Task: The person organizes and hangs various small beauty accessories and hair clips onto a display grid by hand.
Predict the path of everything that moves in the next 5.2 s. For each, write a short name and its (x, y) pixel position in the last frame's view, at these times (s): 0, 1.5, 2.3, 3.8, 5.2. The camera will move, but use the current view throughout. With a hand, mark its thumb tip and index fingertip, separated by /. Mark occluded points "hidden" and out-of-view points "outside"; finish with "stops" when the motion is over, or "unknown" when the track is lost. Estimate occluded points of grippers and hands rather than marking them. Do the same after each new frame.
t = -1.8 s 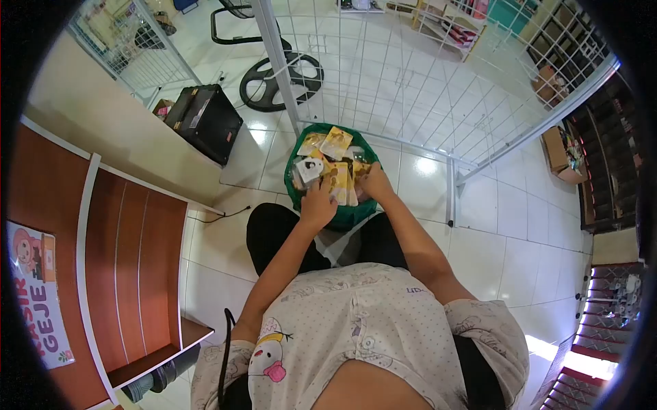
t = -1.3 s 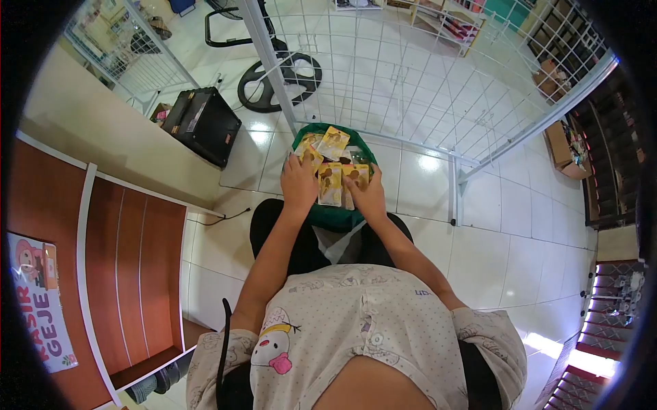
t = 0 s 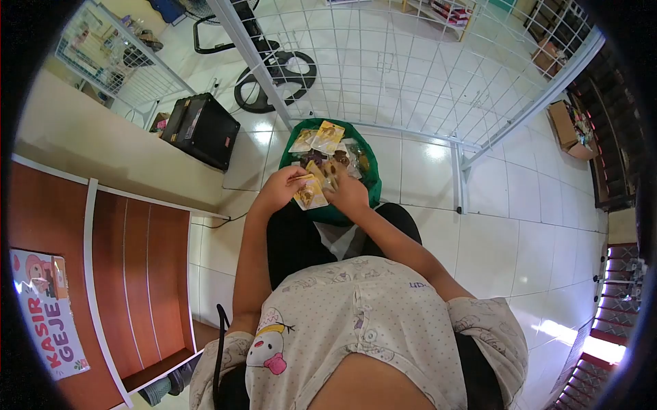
stack of yellow dinosaur packs: (310, 191) (397, 198) (390, 192) (352, 245) (337, 233)
yellow dinosaur blister pack: (330, 174) (488, 122) hidden hidden hidden
left hand: (306, 181)/(308, 178) (389, 182)/(402, 177) (386, 188)/(395, 194) (349, 260)/(354, 219) (328, 238)/(338, 208)
right hand: (328, 192)/(340, 166) (502, 144)/(504, 134) unknown

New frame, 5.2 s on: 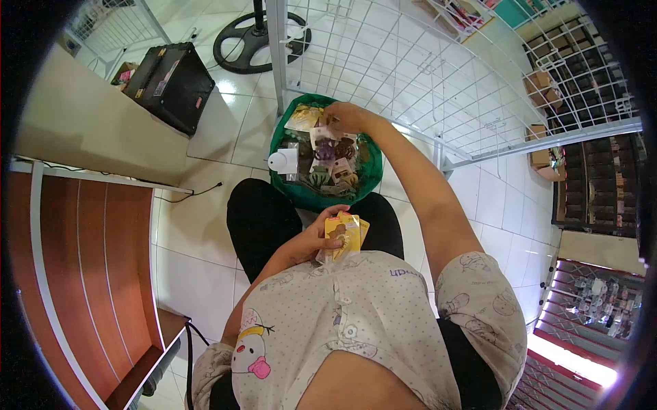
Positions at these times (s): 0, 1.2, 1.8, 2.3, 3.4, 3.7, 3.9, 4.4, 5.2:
stack of yellow dinosaur packs: (344, 236) (340, 235) (334, 229) (335, 234) (365, 257) (374, 252) (388, 266) (396, 283) hidden
yellow dinosaur blister pack: hidden hidden hidden hidden (395, 241) (399, 243) (427, 267) (438, 252) hidden
left hand: (343, 246)/(346, 208) (339, 243)/(342, 208) (336, 230)/(330, 204) (341, 220)/(354, 208) (368, 249)/(366, 231) (373, 245)/(373, 230) (393, 266)/(394, 249) (377, 319)/(392, 277) unknown
right hand: (334, 128)/(326, 123) (298, 126)/(301, 111) (360, 150)/(355, 127) (379, 249)/(360, 245) (417, 251)/(402, 258) (416, 221)/(411, 201) (410, 215)/(396, 199) (418, 230)/(404, 224) unknown

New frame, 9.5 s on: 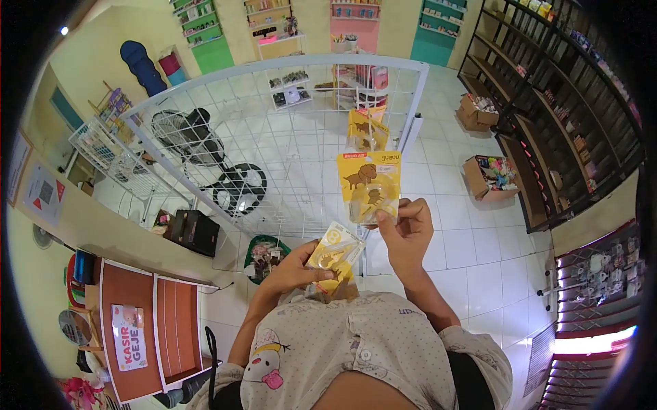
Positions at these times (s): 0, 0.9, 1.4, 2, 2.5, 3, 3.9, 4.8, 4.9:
stack of yellow dinosaur packs: (334, 259) (335, 261) (337, 263) (333, 242) (353, 268) (349, 271) (337, 260) (321, 213) (316, 219)
yellow dinosaur blister pack: (370, 187) (376, 190) (372, 192) (365, 136) (365, 136) (365, 136) hidden hidden hidden
yellow dinosaur blister pack: hidden hidden hidden (323, 224) (348, 230) (402, 182) (379, 151) (363, 138) (363, 138)
left hand: (332, 277)/(335, 247) (334, 278)/(336, 248) (335, 281)/(339, 251) (329, 241)/(324, 223) (347, 256)/(347, 231) (338, 287)/(338, 264) (332, 264)/(324, 246) (334, 231)/(294, 181) (327, 229)/(284, 183)
right hand: (380, 214)/(397, 215) (386, 222)/(407, 220) (384, 226)/(406, 222) (374, 172)/(382, 173) (352, 219)/(360, 211) (422, 201)/(434, 183) (384, 170)/(389, 164) (353, 232)/(359, 216) (357, 243)/(364, 222)

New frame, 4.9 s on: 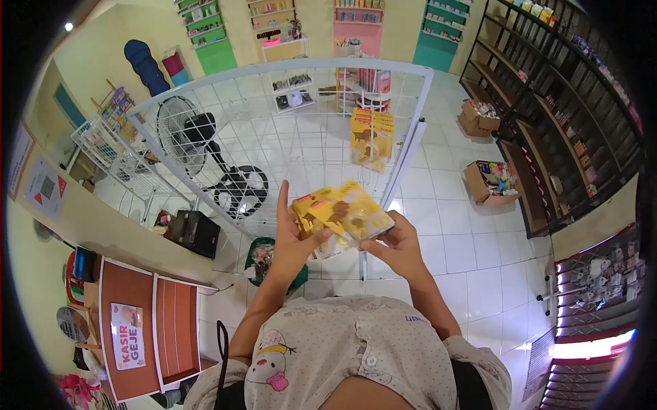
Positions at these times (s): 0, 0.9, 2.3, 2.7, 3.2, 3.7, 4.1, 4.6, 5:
stack of yellow dinosaur packs: (321, 220) (327, 212) (356, 188) (370, 191) (376, 148) stops
yellow dinosaur blister pack: (353, 213) (376, 140) (376, 140) (376, 140) hidden hidden hidden hidden hidden
left hand: (332, 230)/(290, 185) (339, 230)/(299, 171) (359, 187)/(318, 131) (372, 190)/(341, 135) (359, 182)/(344, 145) (239, 291)/(238, 285) (255, 321)/(254, 315) (286, 334)/(287, 333) (300, 332)/(300, 330)
right hand: (362, 244)/(369, 224) (380, 194)/(384, 193) (381, 181)/(400, 162) (398, 206)/(407, 191) (378, 213)/(383, 204) (327, 294)/(323, 287) (331, 311)/(336, 310) (311, 296)/(317, 298) (309, 293)/(318, 291)

